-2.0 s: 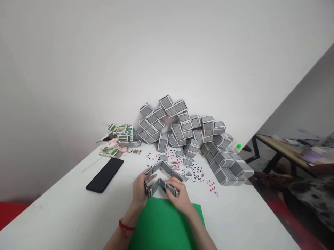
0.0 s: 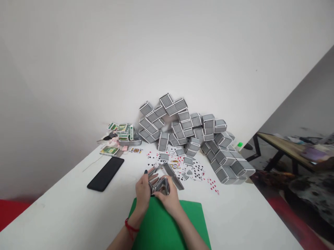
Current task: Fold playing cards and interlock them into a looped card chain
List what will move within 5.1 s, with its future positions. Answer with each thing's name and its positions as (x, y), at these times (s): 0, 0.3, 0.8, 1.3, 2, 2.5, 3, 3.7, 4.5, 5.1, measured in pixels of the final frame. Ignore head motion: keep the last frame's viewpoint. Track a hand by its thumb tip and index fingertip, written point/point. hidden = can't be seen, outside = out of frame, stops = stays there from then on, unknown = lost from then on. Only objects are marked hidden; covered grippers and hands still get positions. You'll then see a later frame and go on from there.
chain of folded playing cards: (162, 176) (160, 174) (162, 174) (145, 162) (146, 164) (146, 163) (146, 163) (148, 164) stops
face playing card: hidden hidden hidden (174, 168) (167, 171) (166, 171) (172, 176) (170, 174) (165, 173) (162, 173)
left hand: (148, 175)/(152, 170) (146, 174)/(149, 168) (153, 175)/(152, 170) (139, 168)/(135, 164) (140, 169)/(138, 166) (139, 170)/(137, 166) (139, 170)/(138, 167) (140, 170)/(139, 168) (140, 170)/(140, 168) (143, 171)/(141, 168)
right hand: (155, 193)/(161, 181) (154, 192)/(160, 179) (155, 189)/(160, 173) (174, 171)/(173, 163) (173, 174)/(170, 172) (171, 176)/(168, 173) (171, 178)/(177, 180) (171, 177)/(172, 173) (174, 179)/(169, 180) (173, 186)/(167, 187)

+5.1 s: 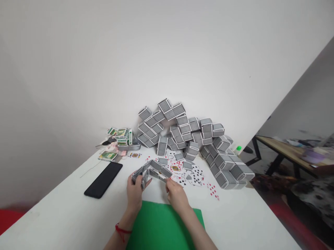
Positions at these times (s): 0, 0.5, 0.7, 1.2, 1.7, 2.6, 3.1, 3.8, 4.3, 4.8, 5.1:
chain of folded playing cards: (149, 170) (152, 174) stops
face playing card: (161, 178) (162, 181) (160, 184) (160, 185) (161, 187) (158, 187) (156, 191) (157, 191) (159, 192) (160, 190) (160, 187)
left hand: (141, 176)/(140, 173) (146, 179)/(141, 175) (144, 178)/(141, 169) (151, 182)/(156, 181) (149, 182)/(154, 183) (148, 183)/(154, 184) (148, 184)/(152, 186) (149, 184)/(153, 186) stops
right hand: (172, 192)/(166, 193) (174, 194)/(167, 190) (170, 190)/(165, 185) (170, 192)/(164, 191) (170, 190)/(164, 190) (167, 192)/(162, 192) (163, 198)/(162, 199) (161, 196)/(160, 197) (163, 197)/(162, 199) (165, 191)/(164, 197) (166, 191)/(165, 185)

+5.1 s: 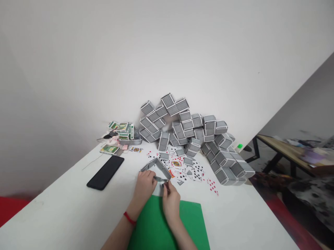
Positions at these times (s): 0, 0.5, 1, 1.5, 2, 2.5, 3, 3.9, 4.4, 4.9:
face playing card: (161, 181) (157, 182) (160, 185) (163, 190) (163, 185) (160, 189) (160, 189) hidden hidden hidden
folded gray-backed playing card: (188, 161) (188, 161) (188, 161) (187, 161) (185, 164) (177, 180) (176, 185) (174, 187) stops
left hand: (152, 179)/(155, 179) (153, 179)/(156, 180) (153, 182)/(157, 182) (165, 194)/(166, 187) (163, 185)/(164, 186) (151, 185)/(160, 178) (150, 185)/(158, 179) (162, 187)/(162, 191) stops
right hand: (167, 185)/(166, 179) (160, 184)/(155, 177) (163, 189)/(161, 183) (188, 164)/(188, 158) (188, 164)/(187, 164) (181, 181)/(181, 181) (179, 187)/(182, 177) (178, 187)/(176, 184) stops

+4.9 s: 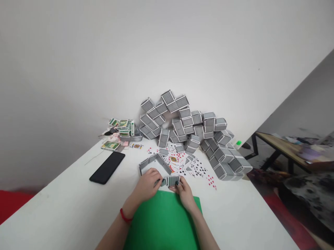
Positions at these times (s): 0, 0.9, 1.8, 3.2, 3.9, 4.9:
folded gray-backed playing card: (173, 181) (167, 181) (166, 182) (168, 177) (167, 177) hidden
face playing card: (174, 159) (174, 159) (174, 159) (174, 159) (174, 159) (178, 170)
left hand: (162, 180)/(163, 183) (159, 185)/(162, 180) (164, 187)/(168, 181) unknown
right hand: (176, 182)/(175, 179) (169, 178)/(167, 178) (169, 179)/(168, 178) (165, 184)/(173, 169) (175, 174)/(175, 164) (178, 173)/(178, 170)

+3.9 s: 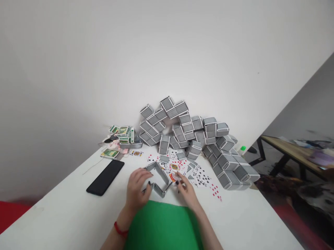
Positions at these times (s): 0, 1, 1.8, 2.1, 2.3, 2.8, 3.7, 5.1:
chain of folded playing cards: (158, 177) (151, 170) stops
face playing card: (175, 167) (179, 179) (171, 183) (169, 184) (169, 181) (170, 182) (162, 190) (161, 188)
left hand: (150, 184)/(154, 177) (161, 189)/(161, 189) (152, 185)/(156, 184) (152, 184)/(156, 184) (153, 184)/(157, 184) (153, 184)/(156, 185) (153, 184)/(157, 186) (157, 188)/(159, 188)
right hand: (176, 184)/(176, 172) (180, 182)/(180, 179) (172, 184)/(171, 183) (169, 186)/(168, 183) (169, 184)/(170, 181) (174, 182)/(177, 176) (166, 191)/(166, 191) (165, 189)/(163, 189)

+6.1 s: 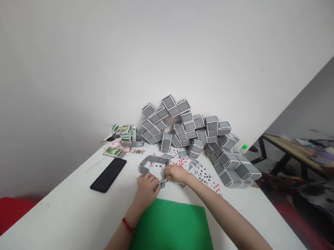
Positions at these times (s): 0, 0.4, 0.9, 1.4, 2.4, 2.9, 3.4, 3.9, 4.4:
face playing card: (162, 183) (160, 184) (154, 187) (154, 188) hidden hidden hidden hidden hidden
left hand: (159, 185)/(159, 187) (156, 186)/(157, 187) (145, 174)/(143, 168) (147, 176)/(149, 171) (146, 179)/(146, 170) (146, 178)/(146, 170) (147, 176)/(147, 170) (148, 175)/(147, 170) (154, 186)/(156, 188)
right hand: (169, 179)/(164, 180) (167, 183)/(161, 178) (161, 189)/(159, 191) (158, 190)/(158, 193) (156, 202)/(157, 189) (155, 187)/(155, 178) (154, 188)/(148, 186) (163, 192)/(157, 181) (169, 178)/(164, 179)

